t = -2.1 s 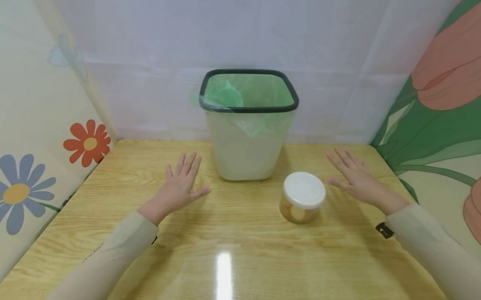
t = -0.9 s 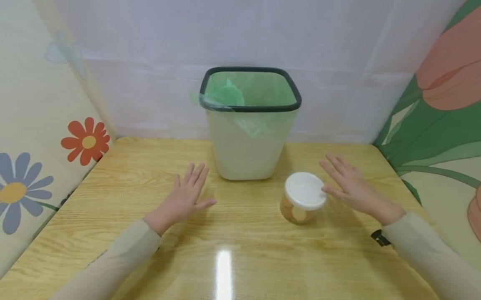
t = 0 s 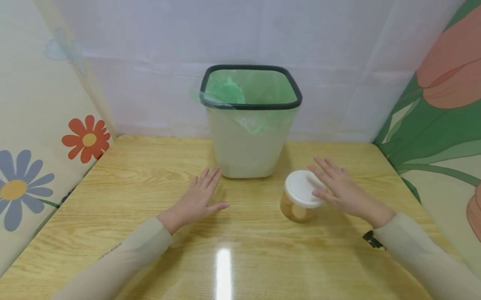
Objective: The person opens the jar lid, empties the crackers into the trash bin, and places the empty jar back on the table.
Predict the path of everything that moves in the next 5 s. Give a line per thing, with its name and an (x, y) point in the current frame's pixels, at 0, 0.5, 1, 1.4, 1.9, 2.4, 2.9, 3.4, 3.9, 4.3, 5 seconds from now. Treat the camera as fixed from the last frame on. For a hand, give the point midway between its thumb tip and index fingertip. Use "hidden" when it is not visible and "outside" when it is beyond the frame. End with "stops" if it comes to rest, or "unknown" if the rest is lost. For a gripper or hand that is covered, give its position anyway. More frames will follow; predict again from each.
left hand: (216, 187) (222, 189) (230, 194) unknown
right hand: (302, 178) (297, 181) (293, 182) (291, 184) (288, 186) (287, 187) (286, 187) (285, 187) stops

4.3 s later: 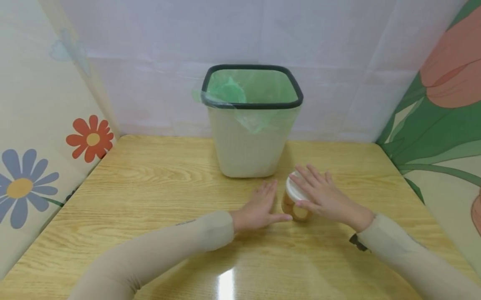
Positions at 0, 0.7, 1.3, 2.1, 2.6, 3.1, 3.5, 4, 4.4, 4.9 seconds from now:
left hand: (276, 198) (281, 198) (289, 194) (294, 192) (294, 193) (298, 192) (298, 192) (297, 192) (295, 192) (298, 194)

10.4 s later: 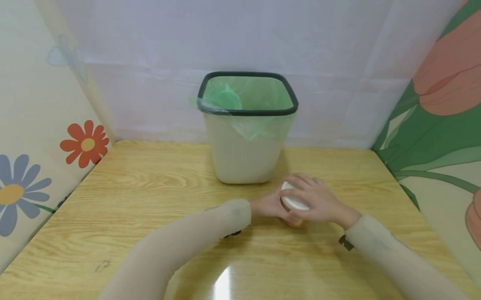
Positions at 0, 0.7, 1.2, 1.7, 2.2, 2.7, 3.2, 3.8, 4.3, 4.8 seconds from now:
clear plastic jar of crackers: (298, 213) (298, 214) (297, 213) (298, 209) (300, 206) stops
white round jar lid: (301, 195) (301, 195) (301, 193) (305, 188) (318, 183) (327, 182) (336, 182) (341, 180) (342, 184) (341, 188)
right hand: (275, 203) (275, 201) (277, 199) (282, 195) (294, 189) (301, 188) (310, 186) (315, 183) (317, 186) (317, 190)

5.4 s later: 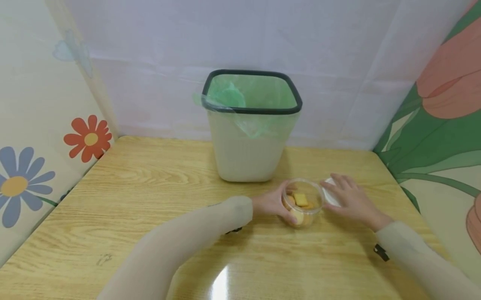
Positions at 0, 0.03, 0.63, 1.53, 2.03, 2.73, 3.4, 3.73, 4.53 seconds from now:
clear plastic jar of crackers: (303, 203) (303, 203) (303, 203) (303, 205) (303, 204) (302, 203) (298, 200) (292, 195) (274, 188)
white round jar lid: (339, 193) (339, 192) (339, 197) (339, 202) stops
left hand: (289, 199) (289, 199) (289, 200) (290, 200) (290, 199) (289, 199) (286, 195) (279, 190) (262, 183)
right hand: (315, 194) (315, 195) (314, 197) (314, 202) (316, 202) (313, 200) (313, 201) (315, 197) (316, 166)

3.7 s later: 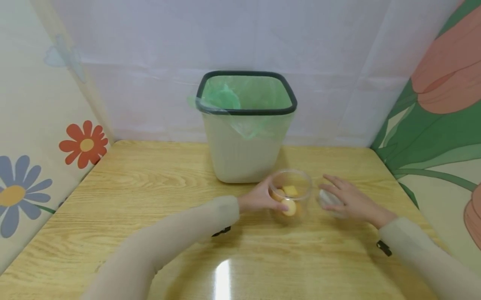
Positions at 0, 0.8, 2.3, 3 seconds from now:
clear plastic jar of crackers: (290, 195) (271, 189) (233, 186) (214, 181)
left hand: (277, 190) (259, 184) (222, 180) (201, 175)
right hand: (313, 197) (313, 166) (287, 85) (276, 90)

